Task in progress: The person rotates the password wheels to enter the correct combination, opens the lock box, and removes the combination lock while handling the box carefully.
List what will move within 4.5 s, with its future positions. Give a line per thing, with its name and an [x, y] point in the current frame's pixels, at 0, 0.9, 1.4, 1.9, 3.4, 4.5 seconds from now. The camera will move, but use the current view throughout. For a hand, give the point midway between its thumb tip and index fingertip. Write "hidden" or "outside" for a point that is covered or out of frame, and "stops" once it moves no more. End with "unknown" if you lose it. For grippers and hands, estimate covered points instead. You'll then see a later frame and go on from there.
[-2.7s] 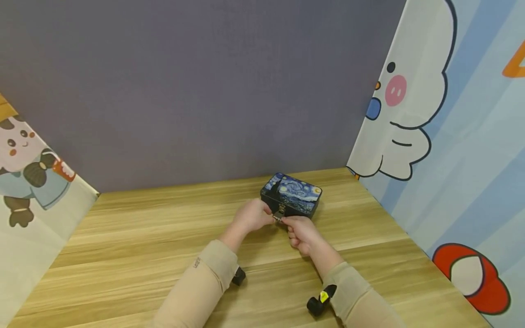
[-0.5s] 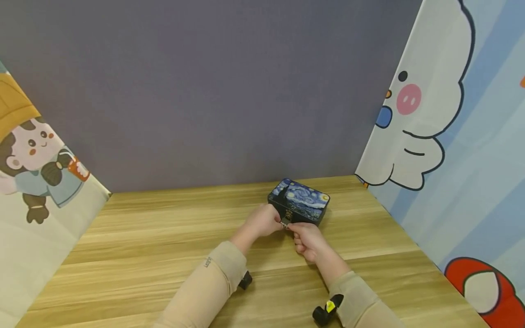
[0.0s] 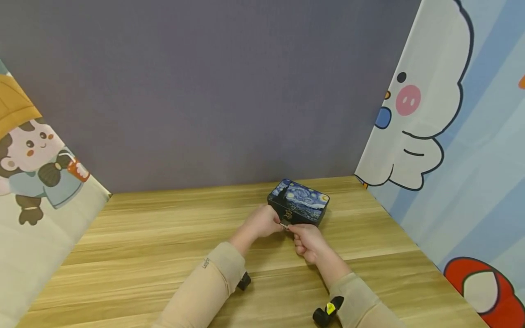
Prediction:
small metal combination padlock: [285, 226] [285, 226] [285, 224] [286, 224] [274, 218] [253, 236]
left hand: [280, 232] [279, 219] [284, 221] [285, 222] [271, 220] [247, 240]
right hand: [291, 230] [291, 231] [292, 231] [292, 231] [280, 222] [260, 241]

